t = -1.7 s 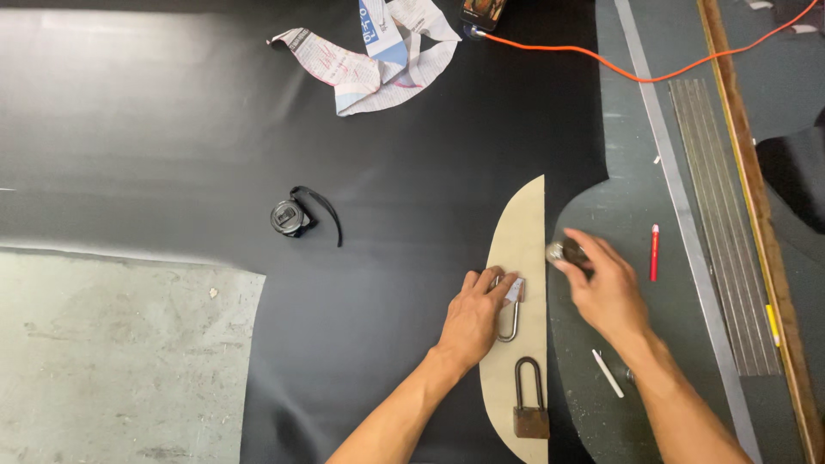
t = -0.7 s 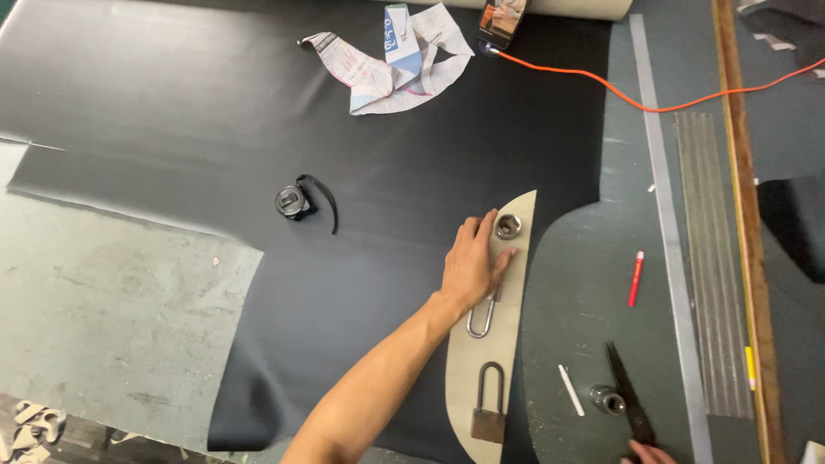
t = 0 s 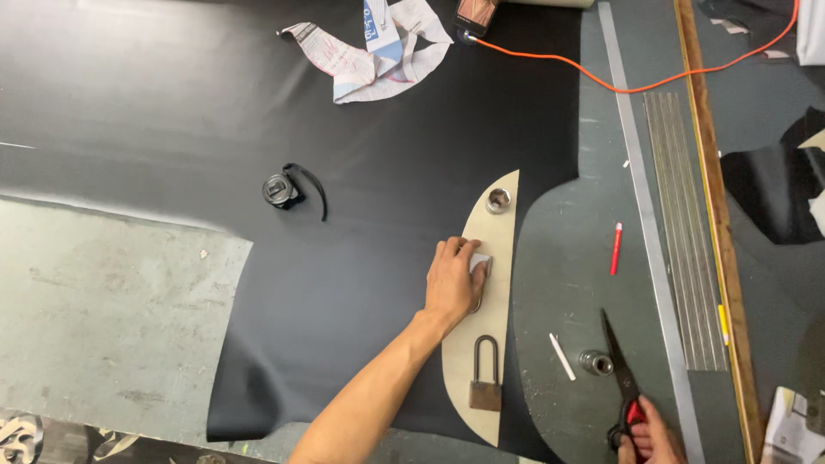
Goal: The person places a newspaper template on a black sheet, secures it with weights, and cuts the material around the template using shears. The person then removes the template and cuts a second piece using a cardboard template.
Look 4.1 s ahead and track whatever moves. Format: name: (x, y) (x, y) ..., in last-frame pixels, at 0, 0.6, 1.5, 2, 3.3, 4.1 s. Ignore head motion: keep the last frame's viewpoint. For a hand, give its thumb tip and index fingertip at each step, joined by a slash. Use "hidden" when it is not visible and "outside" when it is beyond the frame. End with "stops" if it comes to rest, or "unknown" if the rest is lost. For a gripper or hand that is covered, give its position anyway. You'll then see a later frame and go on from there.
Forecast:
black shears with red handles: (627, 391) outside outside outside outside outside
left hand: (481, 266)/(479, 240) (490, 298)/(494, 263) (492, 411)/(507, 366) (496, 407)/(509, 363) (488, 420)/(508, 368) (487, 426)/(498, 377)
right hand: (618, 429)/(643, 387) outside outside outside outside outside

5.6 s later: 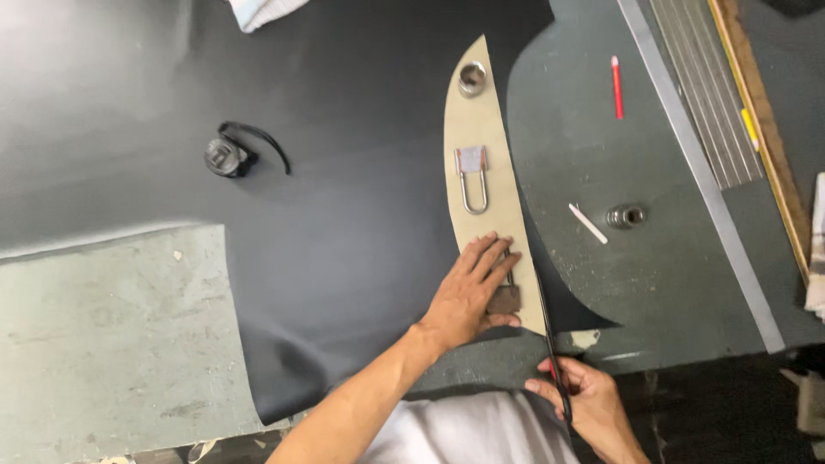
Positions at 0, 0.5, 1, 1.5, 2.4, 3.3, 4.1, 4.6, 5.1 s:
black shears with red handles: (552, 348) (550, 354) (550, 360) (551, 358) (551, 353) (549, 353) (547, 341) (542, 330) (544, 331)
right hand: (530, 386)/(539, 372) (527, 385)/(536, 368) (531, 402)/(537, 385) (531, 398)/(538, 385) (530, 390)/(538, 379) (531, 392)/(537, 375) (524, 372)/(535, 360) (521, 361)/(527, 348) (522, 365)/(526, 345)

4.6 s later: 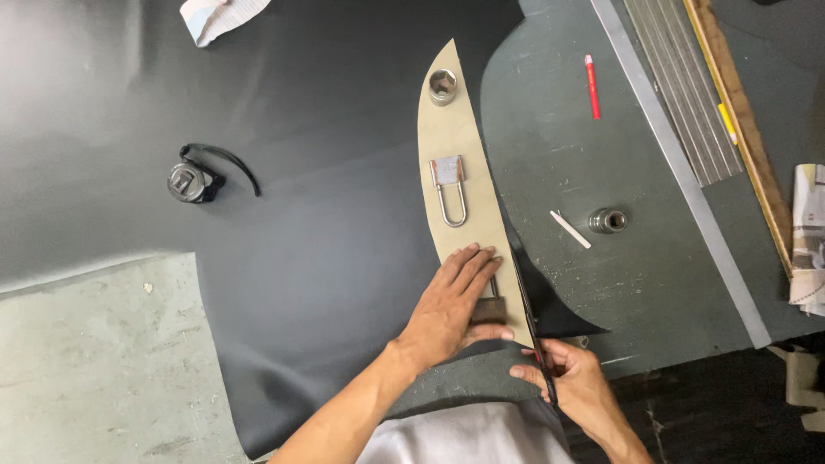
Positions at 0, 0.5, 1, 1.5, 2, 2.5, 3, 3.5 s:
black shears with red handles: (535, 338) (537, 339) (532, 333) (529, 327) (527, 320) (525, 309) (523, 300) (522, 288)
left hand: (509, 335)/(496, 260) (490, 235)/(489, 204) (485, 233)/(488, 204) (485, 233)/(487, 204) (485, 233)/(487, 203) (486, 231)/(488, 201) (484, 229)/(485, 198) (483, 228)/(481, 191)
right hand: (515, 371)/(521, 355) (516, 375)/(520, 354) (510, 362)/(514, 345) (508, 359)/(511, 345) (504, 350)/(509, 334) (501, 337)/(509, 328) (499, 328)/(505, 319) (499, 314)/(505, 306)

